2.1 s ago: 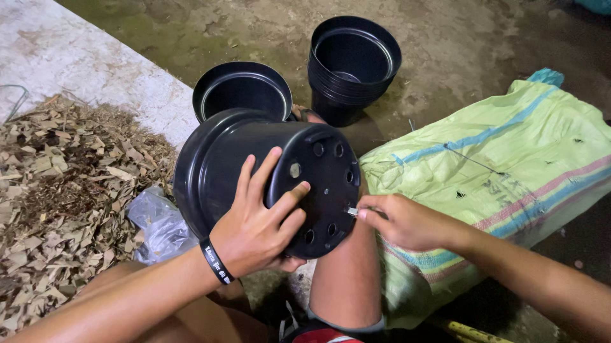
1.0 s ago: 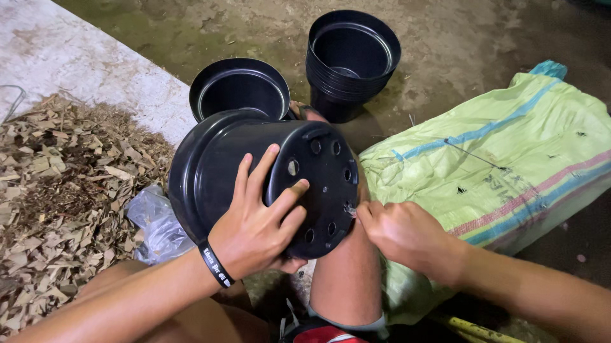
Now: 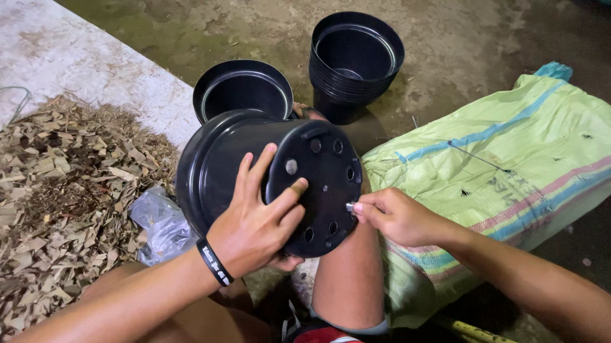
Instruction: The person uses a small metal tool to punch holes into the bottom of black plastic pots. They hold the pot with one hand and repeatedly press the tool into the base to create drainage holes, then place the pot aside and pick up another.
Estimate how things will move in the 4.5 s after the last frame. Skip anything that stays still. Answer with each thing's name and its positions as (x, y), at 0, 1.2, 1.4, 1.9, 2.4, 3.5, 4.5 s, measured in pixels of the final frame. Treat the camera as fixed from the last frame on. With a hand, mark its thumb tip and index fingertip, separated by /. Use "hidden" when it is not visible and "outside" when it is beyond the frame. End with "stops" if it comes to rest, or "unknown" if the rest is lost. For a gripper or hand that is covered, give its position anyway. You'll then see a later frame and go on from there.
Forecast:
black plastic pot: (268, 182) (262, 191) (261, 190) (262, 196) (259, 183) (262, 181) (263, 177)
small metal knife: (353, 208) (348, 201) (349, 200) (350, 199) (350, 193) (354, 198) (353, 211)
left hand: (290, 263)/(295, 207) (291, 259)/(294, 190) (289, 259)/(294, 193) (297, 253)/(293, 185) (293, 257)/(303, 198) (298, 258)/(300, 206) (294, 262)/(300, 221)
right hand: (354, 206)/(363, 224) (376, 201)/(362, 183) (360, 201)/(374, 188) (373, 200)/(365, 187) (355, 201)/(374, 195) (365, 203)/(372, 207) (352, 211)/(353, 224)

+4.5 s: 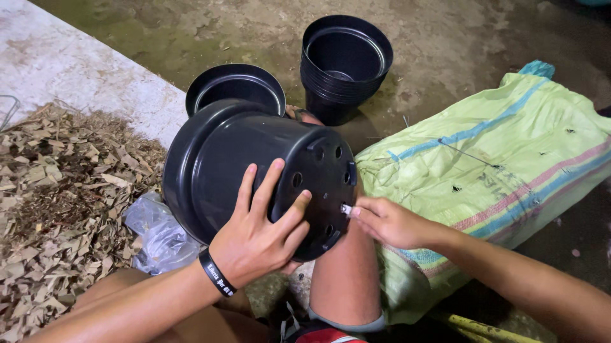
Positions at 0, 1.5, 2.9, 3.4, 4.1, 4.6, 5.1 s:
black plastic pot: (259, 178) (234, 162) (230, 83) (213, 73) (210, 82) (223, 77) (223, 77)
black plastic pot: (347, 52) (347, 52) (347, 52) (334, 42) outside (267, 113) (274, 150)
small metal knife: (349, 211) (339, 124) hidden (315, 62) (376, 39) (372, 80) (368, 121)
left hand: (292, 263)/(296, 221) (232, 200)/(196, 149) (208, 115)/(188, 102) (213, 120)/(202, 111) (222, 118)/(206, 99) (227, 167)/(229, 112) (218, 216)/(157, 137)
right hand: (349, 210)/(350, 223) (328, 137)/(325, 140) (283, 60)/(279, 55) (321, 68)/(323, 70) (367, 13)/(361, 21) (354, 129)/(348, 135) (337, 143)/(320, 145)

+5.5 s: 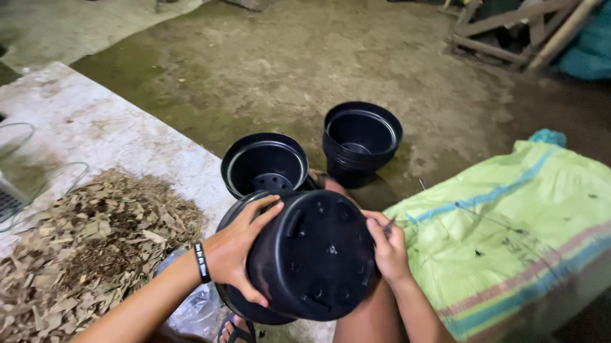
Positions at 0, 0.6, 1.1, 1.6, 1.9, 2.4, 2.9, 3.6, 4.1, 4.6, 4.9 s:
small metal knife: (390, 226) (376, 235) (370, 235) (366, 236) (360, 233) (370, 236) (370, 236) (368, 241) (382, 250) (391, 252) (383, 251)
left hand: (263, 306)/(280, 202) (274, 312)/(282, 201) (272, 306)/(283, 195) (276, 308)/(295, 211) (280, 308)/(300, 213) (292, 316)/(314, 221) (297, 325)/(320, 233) (301, 336)/(324, 249) (298, 336)/(321, 252) (297, 339)/(319, 252) (298, 342)/(321, 261)
right hand: (371, 219)/(361, 214) (396, 249)/(387, 233) (398, 252)/(376, 223) (395, 249)/(374, 223) (388, 240)/(367, 219) (375, 234)/(386, 237) (398, 251)/(382, 230) (393, 261)/(378, 236) (384, 255)/(381, 251) (400, 266)/(398, 256) (390, 256)/(387, 265)

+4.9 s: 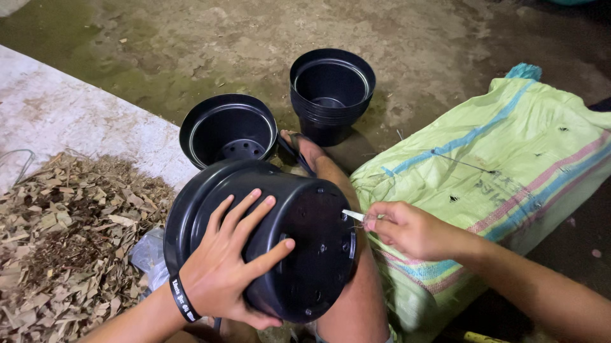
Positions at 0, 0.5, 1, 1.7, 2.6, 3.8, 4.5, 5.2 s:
small metal knife: (361, 217) (363, 240) (347, 235) (360, 212) (358, 220) (365, 228) (372, 228) (348, 218)
left hand: (278, 324)/(293, 241) (269, 341)/(297, 281) (267, 331)/(296, 251) (268, 323)/(280, 225) (275, 328)/(294, 248) (279, 329)/(300, 257) (278, 327)/(294, 240) (274, 321)/(290, 232)
right hand: (368, 222)/(365, 231) (365, 244)/(357, 248) (378, 248)/(356, 227) (379, 227)/(374, 208) (368, 230)/(369, 227) (373, 234)/(363, 241) (381, 235)/(371, 230) (386, 239)/(360, 209)

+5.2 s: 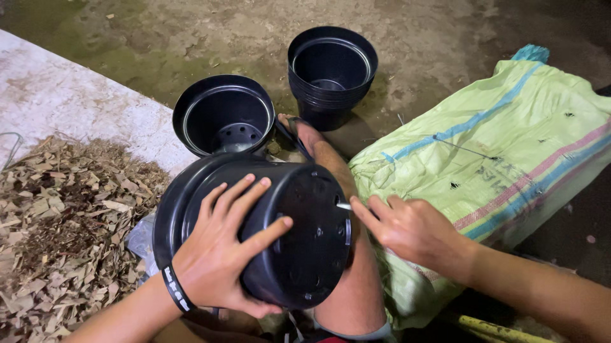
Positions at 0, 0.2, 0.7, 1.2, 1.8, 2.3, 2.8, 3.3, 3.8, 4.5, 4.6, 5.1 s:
black plastic pot: (254, 231) (257, 233) (257, 230) (260, 231) (256, 234) (253, 235) (255, 237) (250, 230) (257, 227) (248, 205) stops
small metal knife: (347, 207) (362, 199) (360, 222) (347, 217) (351, 218) (347, 215) (347, 218) (354, 223) (348, 210) (355, 208) (355, 203) (349, 209)
left hand: (273, 309)/(290, 220) (275, 308)/(281, 207) (258, 283)/(258, 177) (263, 284)/(261, 179) (272, 287)/(269, 184) (276, 290)/(271, 185) (279, 291)/(275, 186) (286, 311)/(308, 227) (282, 298)/(287, 212) (276, 285)/(299, 235) (278, 283)/(293, 229) (279, 284)/(298, 238)
right hand: (386, 228)/(360, 198) (386, 215)/(374, 197) (381, 232)/(369, 208) (382, 225)/(353, 203) (364, 227)/(357, 207) (364, 220)/(356, 201) (373, 223)/(350, 207) (362, 227)/(367, 233) (379, 224)/(357, 199) (360, 205)/(357, 215) (366, 207)/(364, 210) (357, 215)/(347, 212)

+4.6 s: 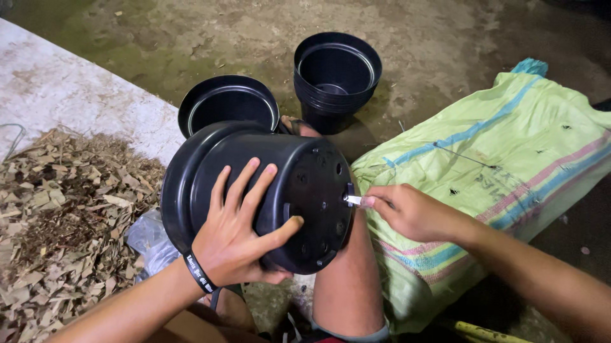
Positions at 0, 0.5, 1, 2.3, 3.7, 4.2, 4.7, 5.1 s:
small metal knife: (358, 200) (354, 205) (352, 206) (368, 220) (358, 230) (355, 230) (355, 231) (356, 240)
left hand: (283, 276)/(300, 222) (283, 277)/(304, 231) (289, 275)/(306, 229) (260, 261)/(259, 177) (279, 273)/(279, 192) (284, 281)/(296, 221) (284, 285)/(297, 226) (289, 280)/(299, 229)
right hand: (370, 204)/(367, 207) (361, 211)/(351, 208) (358, 215)/(365, 216) (376, 230)/(376, 218) (389, 248)/(368, 224) (371, 244)/(368, 231) (369, 240)/(363, 229) (363, 235)/(353, 251)

